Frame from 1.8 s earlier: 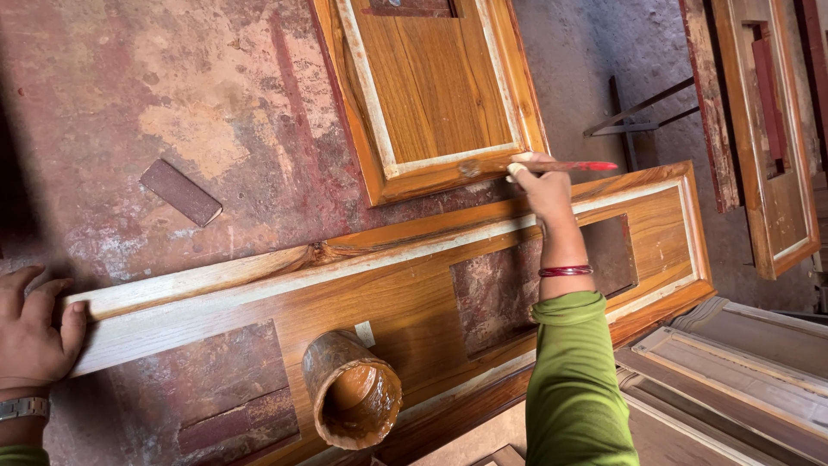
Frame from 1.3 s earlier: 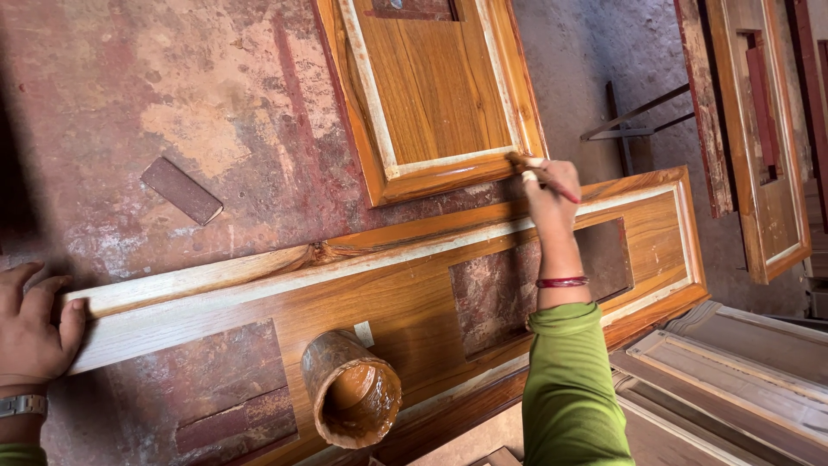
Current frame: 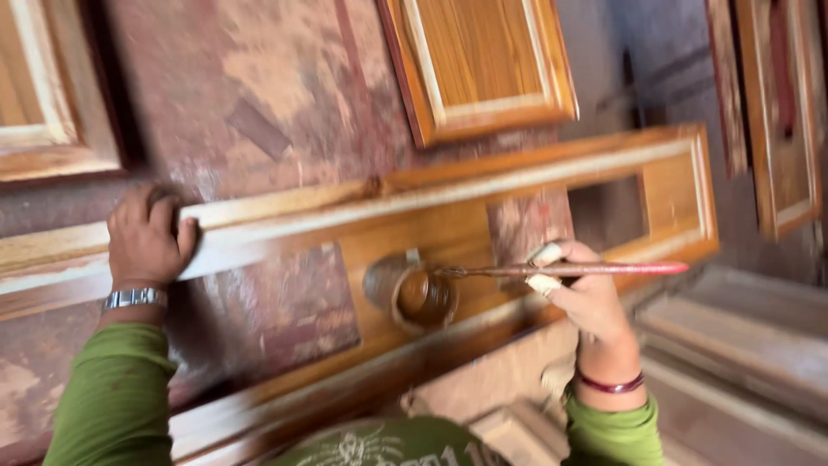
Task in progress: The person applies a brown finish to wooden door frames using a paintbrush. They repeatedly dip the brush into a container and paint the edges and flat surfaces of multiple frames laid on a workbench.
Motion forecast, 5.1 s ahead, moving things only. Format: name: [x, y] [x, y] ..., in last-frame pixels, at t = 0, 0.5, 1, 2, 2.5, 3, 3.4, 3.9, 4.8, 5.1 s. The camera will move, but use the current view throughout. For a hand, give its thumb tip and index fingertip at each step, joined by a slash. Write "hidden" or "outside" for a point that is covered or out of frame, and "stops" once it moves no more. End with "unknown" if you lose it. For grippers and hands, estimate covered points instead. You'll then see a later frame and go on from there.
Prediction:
red-handled paintbrush: [559, 269] [442, 306] [493, 353] [566, 281] [541, 35] outside [498, 10] [560, 155] [506, 362] [480, 357]
left hand: [193, 220]/[178, 206] [189, 218]/[173, 207] [190, 216]/[176, 206] [210, 217]/[192, 197] [296, 198]/[273, 179] [298, 193]/[277, 178] [295, 192]/[275, 178] [296, 212]/[272, 197] [166, 463]/[144, 451] [160, 463]/[143, 450]
right hand: [532, 282]/[536, 269] [425, 311]/[430, 294] [463, 353]/[464, 336] [559, 282]/[557, 271] [538, 36]/[537, 29] outside [498, 7]/[494, 5] [568, 152]/[561, 146] [521, 363]/[516, 351] [480, 355]/[470, 339]

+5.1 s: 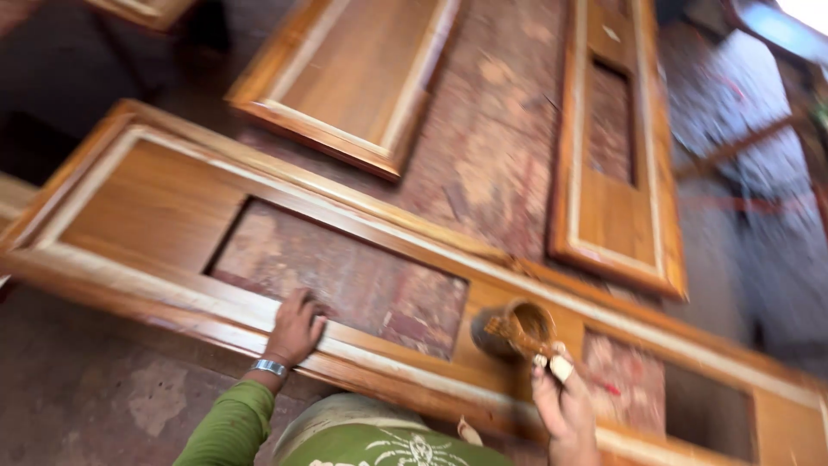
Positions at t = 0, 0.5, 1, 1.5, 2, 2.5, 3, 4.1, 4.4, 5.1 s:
red-handled paintbrush: [560, 364] [437, 258] [219, 110] [175, 90] [173, 96] [169, 90] [178, 108] [222, 136] [245, 147] [311, 181]
left hand: [323, 318]/[320, 306] [200, 344]/[193, 329] [141, 229]/[139, 213] [163, 214]/[165, 194] [165, 215]/[168, 197] [165, 214]/[167, 194] stops
right hand: [561, 360]/[557, 347] [429, 254]/[430, 245] [204, 107]/[210, 104] [155, 87]/[161, 86] [156, 94]/[163, 92] [154, 90]/[159, 86] [161, 107]/[169, 105] [207, 134]/[217, 133] [231, 145]/[240, 144] [299, 178]/[308, 178]

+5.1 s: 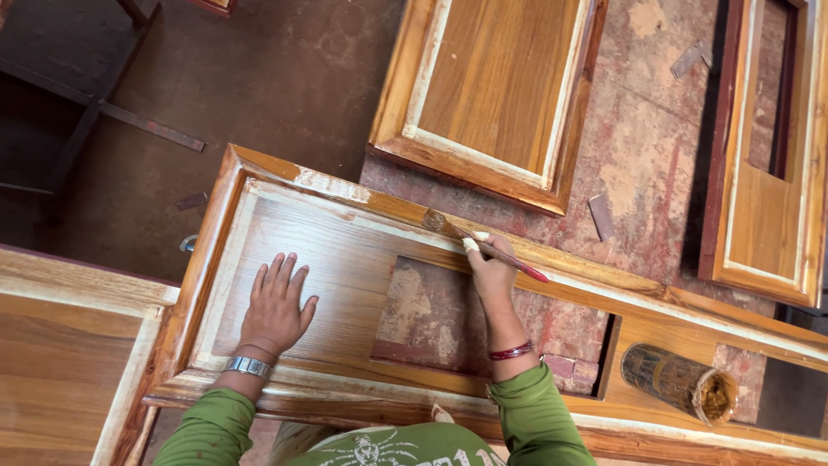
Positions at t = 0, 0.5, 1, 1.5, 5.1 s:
red-handled paintbrush: [484, 247] [558, 274] [415, 196] [516, 245] outside
right hand: [468, 244]/[476, 242] [534, 261]/[548, 259] [396, 196]/[402, 189] [499, 239]/[506, 235] outside

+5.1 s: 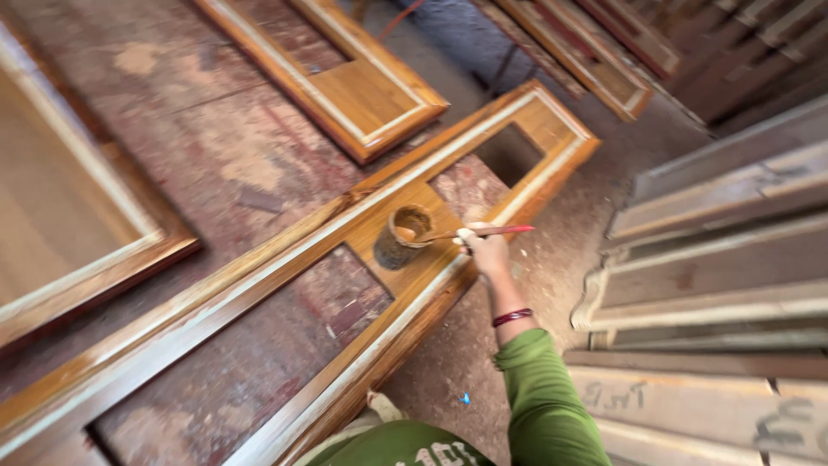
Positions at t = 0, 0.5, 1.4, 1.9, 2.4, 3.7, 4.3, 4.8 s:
red-handled paintbrush: [470, 234] [508, 254] [257, 276] [109, 322] [120, 316] [82, 339] [224, 268] [277, 239]
right hand: [463, 231]/[464, 227] [499, 248]/[497, 242] [253, 280]/[254, 270] [90, 340]/[96, 327] [103, 332]/[110, 319] [64, 354]/[73, 341] [212, 279]/[218, 270] [265, 248]/[273, 242]

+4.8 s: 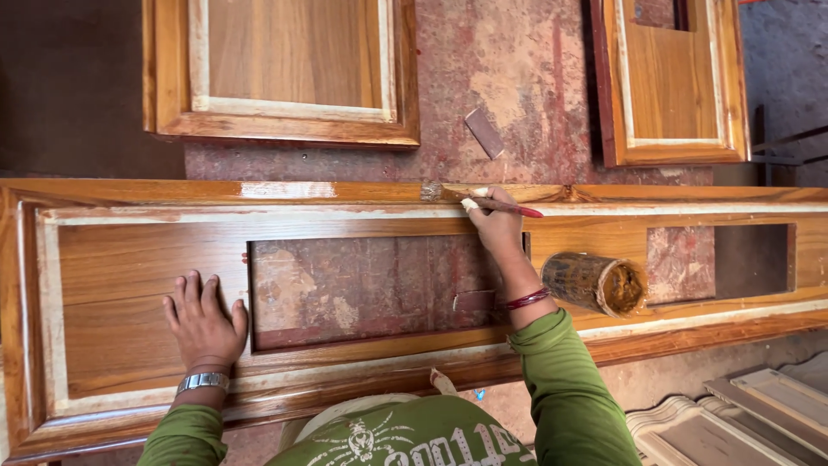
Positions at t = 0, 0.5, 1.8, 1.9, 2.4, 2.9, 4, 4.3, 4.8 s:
red-handled paintbrush: [481, 202] [522, 201] [512, 215] [500, 218] [629, 254] [655, 302] [740, 371] [710, 356] [636, 286]
right hand: [465, 203]/[475, 202] [508, 201]/[517, 200] [512, 212]/[508, 209] [495, 218]/[495, 212] [608, 246]/[620, 239] [636, 301]/[649, 292] [707, 348]/[721, 349] [695, 345]/[709, 347] [620, 274]/[634, 267]

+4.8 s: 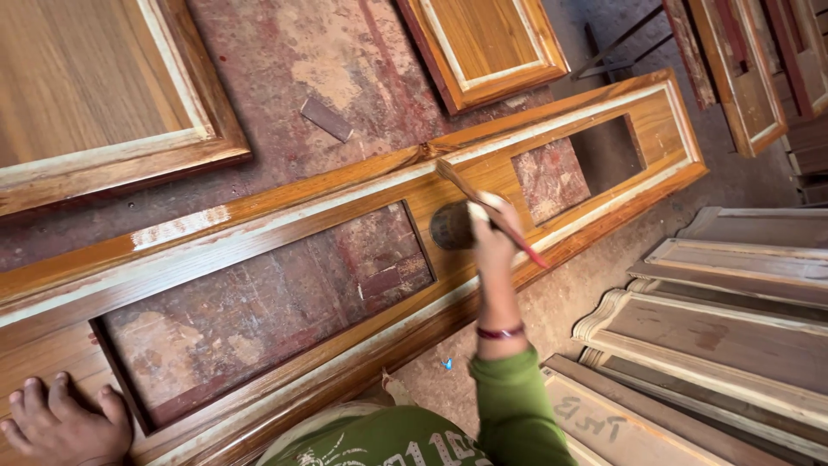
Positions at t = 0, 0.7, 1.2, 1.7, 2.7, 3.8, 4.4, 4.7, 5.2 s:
red-handled paintbrush: [492, 214] [412, 183] [430, 178] [401, 192] [414, 195] [371, 214] [347, 225] [331, 231] [310, 243]
right hand: [475, 208]/[484, 197] [401, 178]/[401, 174] [420, 173]/[422, 170] [395, 189]/[396, 185] [410, 197]/[412, 181] [365, 215]/[363, 199] [339, 227]/[340, 214] [325, 234]/[325, 219] [303, 246]/[304, 230]

